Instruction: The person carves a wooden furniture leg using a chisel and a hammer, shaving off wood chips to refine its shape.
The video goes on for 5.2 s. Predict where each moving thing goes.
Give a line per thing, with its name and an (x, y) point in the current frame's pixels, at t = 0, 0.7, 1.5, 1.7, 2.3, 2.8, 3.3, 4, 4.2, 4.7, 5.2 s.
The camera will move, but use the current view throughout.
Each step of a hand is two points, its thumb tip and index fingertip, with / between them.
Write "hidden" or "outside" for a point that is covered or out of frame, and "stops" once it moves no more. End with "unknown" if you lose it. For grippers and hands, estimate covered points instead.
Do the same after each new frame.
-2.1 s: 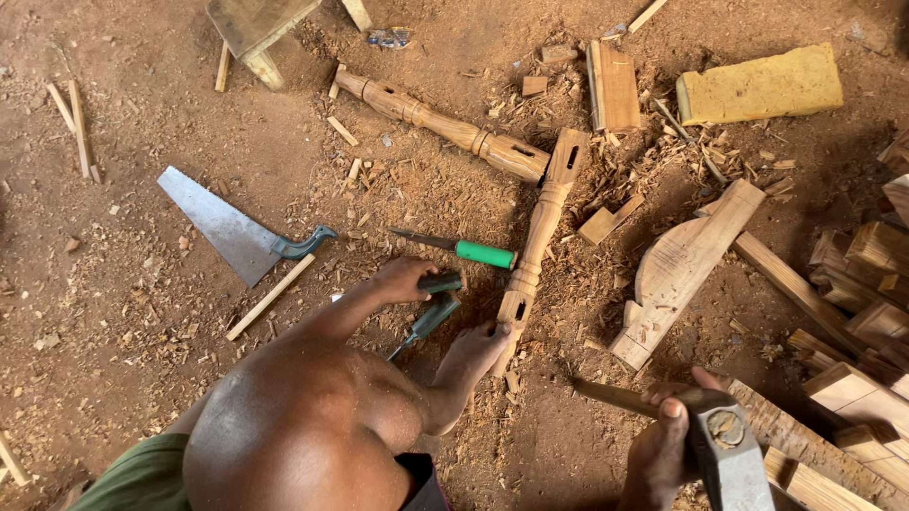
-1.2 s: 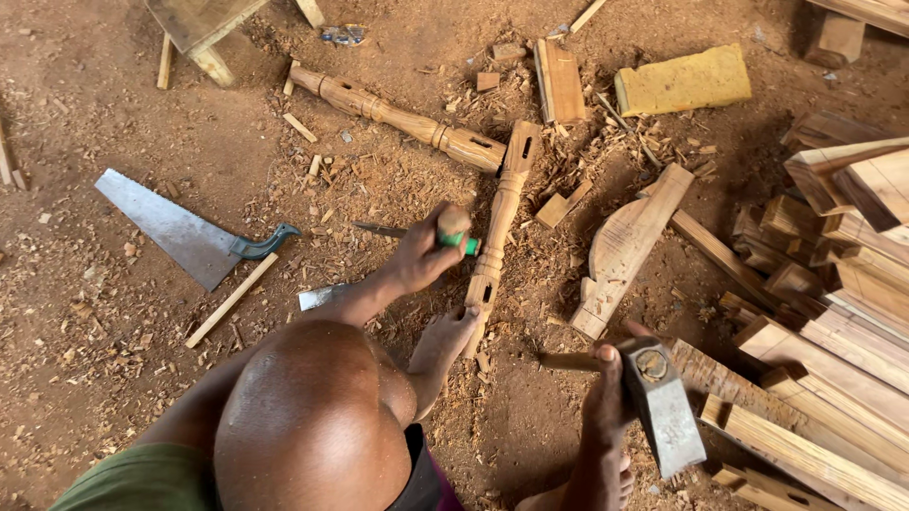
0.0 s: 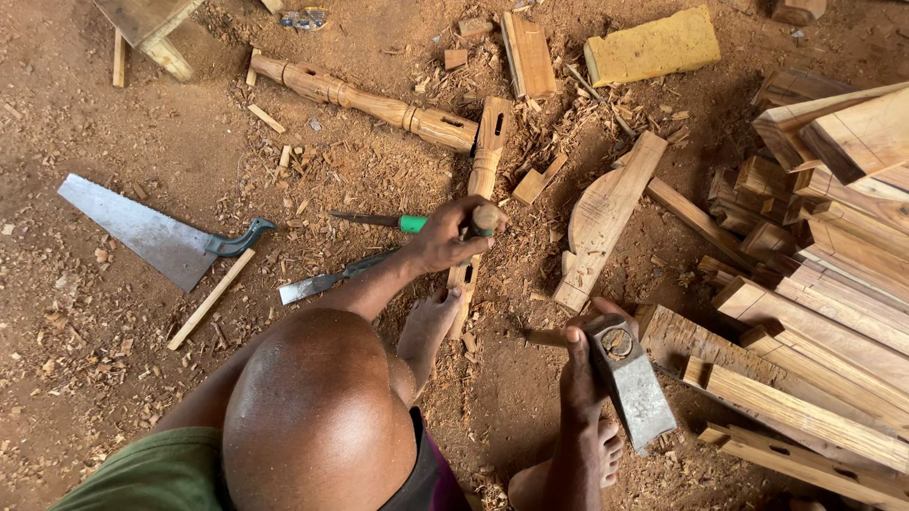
adze hammer with wooden handle: (628, 373) (601, 386) (536, 285) (537, 297) (575, 339) (587, 320) (529, 271) (580, 374) (598, 379) (618, 383) (615, 384)
narrow chisel with dark green handle: (479, 230) (501, 242) hidden hidden (493, 254) (497, 251) (486, 239) (468, 222) (475, 229) (462, 253) (468, 251)
left hand: (491, 240)/(500, 220) (528, 253)/(512, 244) (503, 286)/(511, 265) (500, 282)/(512, 257) (515, 264)/(508, 258) (517, 265)/(515, 253) (507, 278)/(503, 272) (498, 228)/(486, 219) (494, 238)/(486, 210) (495, 268)/(483, 262) (497, 263)/(485, 255)
right hand: (573, 329)/(600, 306) (539, 341)/(573, 314) (473, 273)/(498, 256) (466, 281)/(472, 263) (505, 307)/(532, 289) (508, 291)/(540, 264) (473, 271)/(485, 264) (517, 336)/(560, 300) (538, 338)/(577, 307) (564, 342)/(597, 310) (559, 341)/(592, 308)

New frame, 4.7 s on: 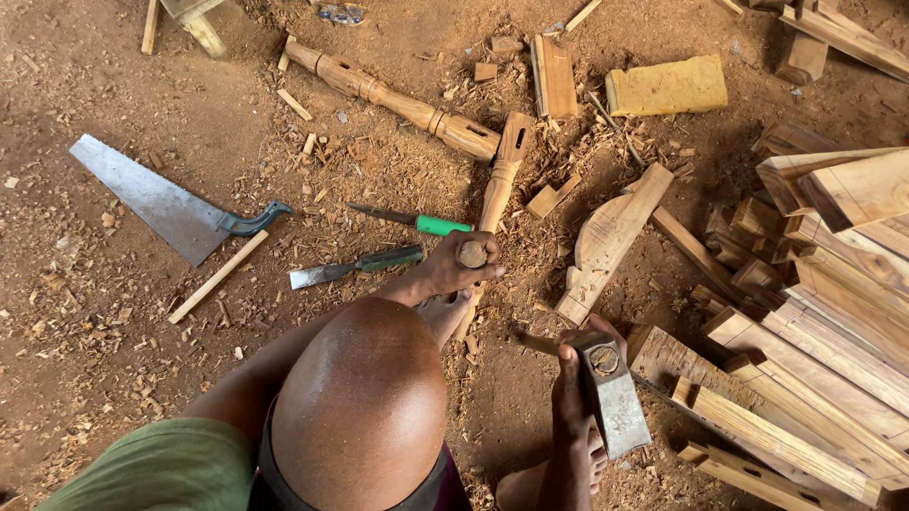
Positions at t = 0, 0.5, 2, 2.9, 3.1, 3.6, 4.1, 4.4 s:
adze hammer with wooden handle: (612, 393) (611, 393) (574, 317) (577, 307) (591, 325) (572, 324) (555, 316) (559, 314)
narrow chisel with dark green handle: (472, 257) (477, 256) (486, 237) (516, 248) (515, 224) (492, 253) hidden hidden
left hand: (502, 275)/(490, 268) (503, 271)/(491, 262) (514, 257)/(503, 250) (531, 257)/(524, 251) (531, 242)/(522, 236) (509, 273)/(505, 263) (519, 292)/(521, 279) (521, 293)/(532, 277)
right hand: (566, 351)/(596, 324) (562, 349)/(592, 321) (511, 293)/(527, 288) (504, 284)/(528, 265) (517, 297)/(547, 271) (495, 304)/(533, 262) (493, 290)/(521, 251) (501, 300)/(528, 261)

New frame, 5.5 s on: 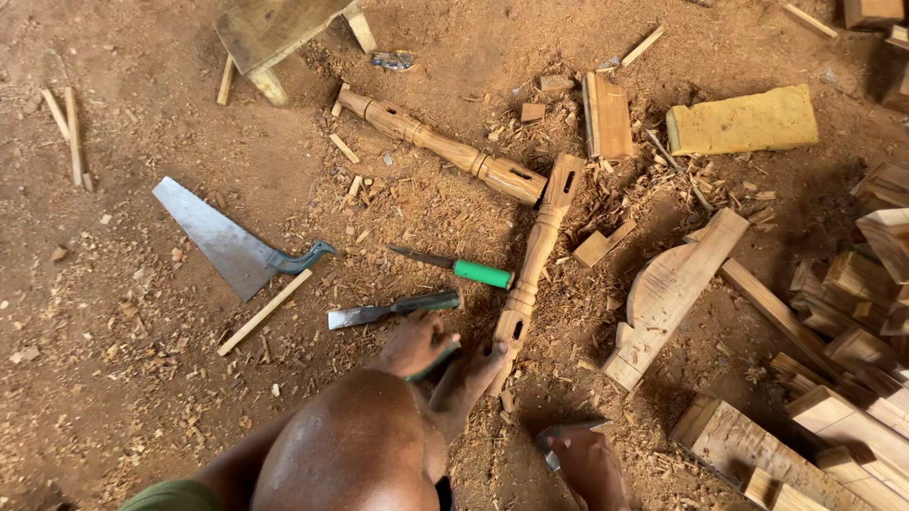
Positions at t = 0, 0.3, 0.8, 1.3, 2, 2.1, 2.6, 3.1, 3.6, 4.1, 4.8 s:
adze hammer with wooden handle: (557, 457) (558, 464) (558, 464) (558, 464) (557, 448) (552, 451) (562, 446) (560, 441) (557, 441) (594, 400) outside
narrow chisel with dark green handle: (430, 368) (427, 359) (427, 359) (427, 359) (427, 359) (427, 359) (427, 359) (441, 335) (414, 350) stops
wide chisel with dark green handle: (393, 308) (380, 315) (377, 306) (471, 245) (489, 280) (445, 298) (426, 299) stops
chisel with bright green handle: (459, 267) (459, 267) (459, 267) (459, 267) (459, 267) (459, 267) (459, 267) (459, 267) (460, 275) (487, 263) (516, 306)
left hand: (454, 343)/(438, 338) (435, 310)/(421, 288) (428, 307)/(420, 282) (491, 249)/(488, 241) (496, 293)/(497, 276) (485, 314)/(487, 298) (451, 338)/(441, 324) (442, 349)/(439, 320) (470, 285)/(484, 266) (528, 273)/(517, 250) (551, 305)/(541, 299)
right hand: (559, 443)/(565, 462) (681, 467)/(655, 439) outside/(681, 507) outside/(650, 495) (568, 446)/(587, 452) (561, 448)/(581, 454) (551, 452)/(572, 464) (545, 464)/(557, 445) (542, 444)/(548, 468) (565, 411)/(580, 430) (613, 475)/(659, 429)

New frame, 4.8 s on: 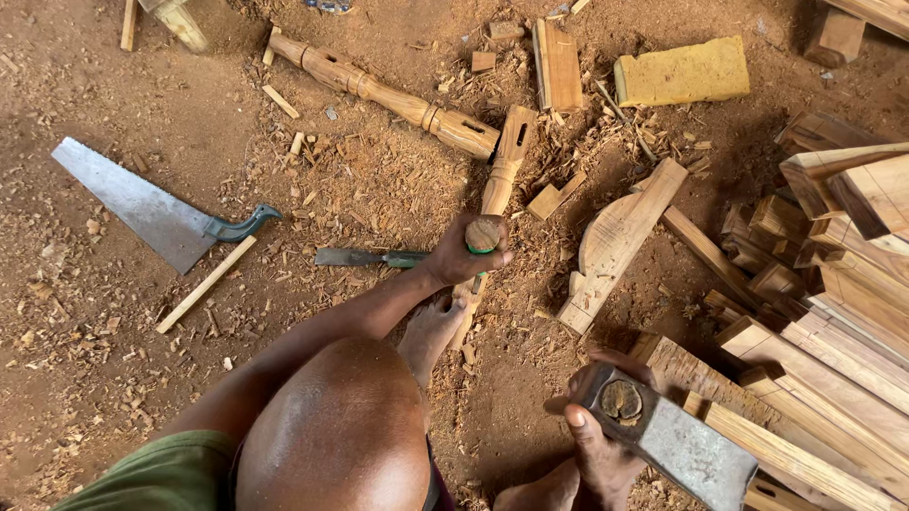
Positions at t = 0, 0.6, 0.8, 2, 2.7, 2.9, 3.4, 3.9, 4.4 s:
turned wooden furniture leg: (494, 203) (494, 203) (494, 203) (494, 203) (494, 203) (494, 203) (504, 235) (718, 366) (651, 348)
adze hammer with wooden handle: (660, 433) (617, 317) (544, 273) (547, 424) stops
chisel with bright green handle: (481, 251) (487, 273) (484, 284) (461, 357) (396, 287) (376, 298) (384, 280) stops
left hand: (511, 257)/(501, 253) (512, 292)/(516, 272) (513, 285)/(511, 282) (482, 362)/(493, 364) (379, 291)/(390, 269) (375, 306)/(370, 269) (463, 273)/(515, 271) (781, 341)/(830, 259) (717, 331)/(765, 208)
right hand: (575, 407)/(613, 363) (508, 297)/(535, 284) (491, 273)/(512, 277) (430, 384)/(484, 326) (473, 356)/(482, 349) (460, 331)/(465, 319) (475, 328)/(471, 336) (525, 313)/(588, 298) (565, 315)/(602, 312)

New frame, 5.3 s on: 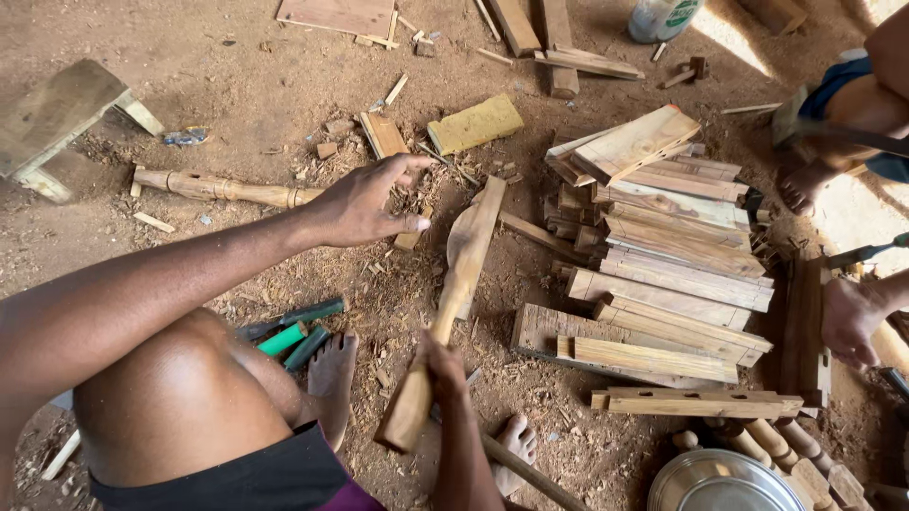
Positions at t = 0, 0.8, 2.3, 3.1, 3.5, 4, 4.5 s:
turned wooden furniture leg: (447, 312) (390, 284) (368, 296) (354, 292) (354, 295) (355, 303) (359, 311)
left hand: (423, 231)/(421, 164) (371, 149)/(386, 153) (391, 192)/(407, 191) (264, 93)/(292, 114) (284, 106)/(294, 123) (295, 122)/(306, 139) (324, 169)/(329, 183)
right hand: (422, 331)/(430, 330) (381, 330)/(425, 304) (392, 296)/(383, 276) (346, 345)/(387, 299) (349, 344)/(387, 303) (350, 347)/(383, 309) (347, 344)/(368, 312)

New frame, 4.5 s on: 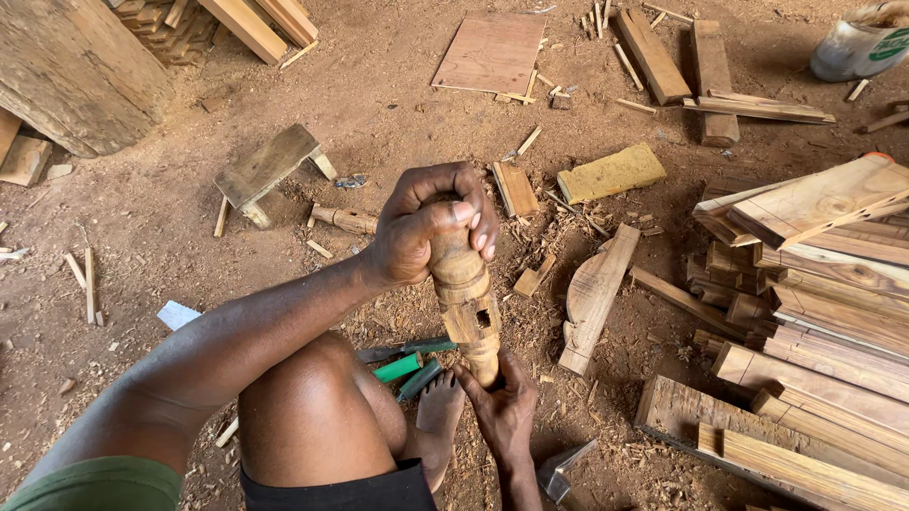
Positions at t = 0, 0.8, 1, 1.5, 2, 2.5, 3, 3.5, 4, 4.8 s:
turned wooden furniture leg: (479, 348) (485, 337) (483, 332) (465, 406) (438, 417) (439, 388) stops
adze hammer with wooden handle: (557, 478) (557, 478) (557, 478) (557, 478) (557, 478) (557, 478) outside (543, 486) (534, 446) (586, 383)
narrow chisel with dark green handle: (418, 382) (418, 382) (418, 382) (418, 382) (418, 382) (418, 382) (418, 382) (388, 398) (390, 416) hidden
wide chisel with dark green handle: (405, 348) (405, 348) (405, 348) (405, 348) (405, 348) (375, 358) (360, 357) stops
chisel with bright green handle: (384, 373) (384, 373) (384, 373) (384, 373) (384, 373) (384, 373) (384, 373) (384, 373) (342, 360) (389, 233)
left hand: (465, 211)/(467, 223) (484, 172)/(484, 171) (481, 167)/(482, 161) (452, 163)/(449, 135) (451, 198)/(454, 195) (400, 375)/(391, 361) (366, 366)/(362, 357) (383, 427)/(380, 418) (369, 417)/(370, 385) (448, 295)/(436, 306)
right hand: (457, 372)/(479, 344) (463, 369)/(490, 360) (462, 372)/(498, 357) (463, 427)/(483, 419) (449, 441)/(470, 445) (485, 460)/(493, 467) (542, 497)/(562, 510) (505, 493)/(525, 503) (516, 466)/(535, 482) (545, 402)/(552, 365)

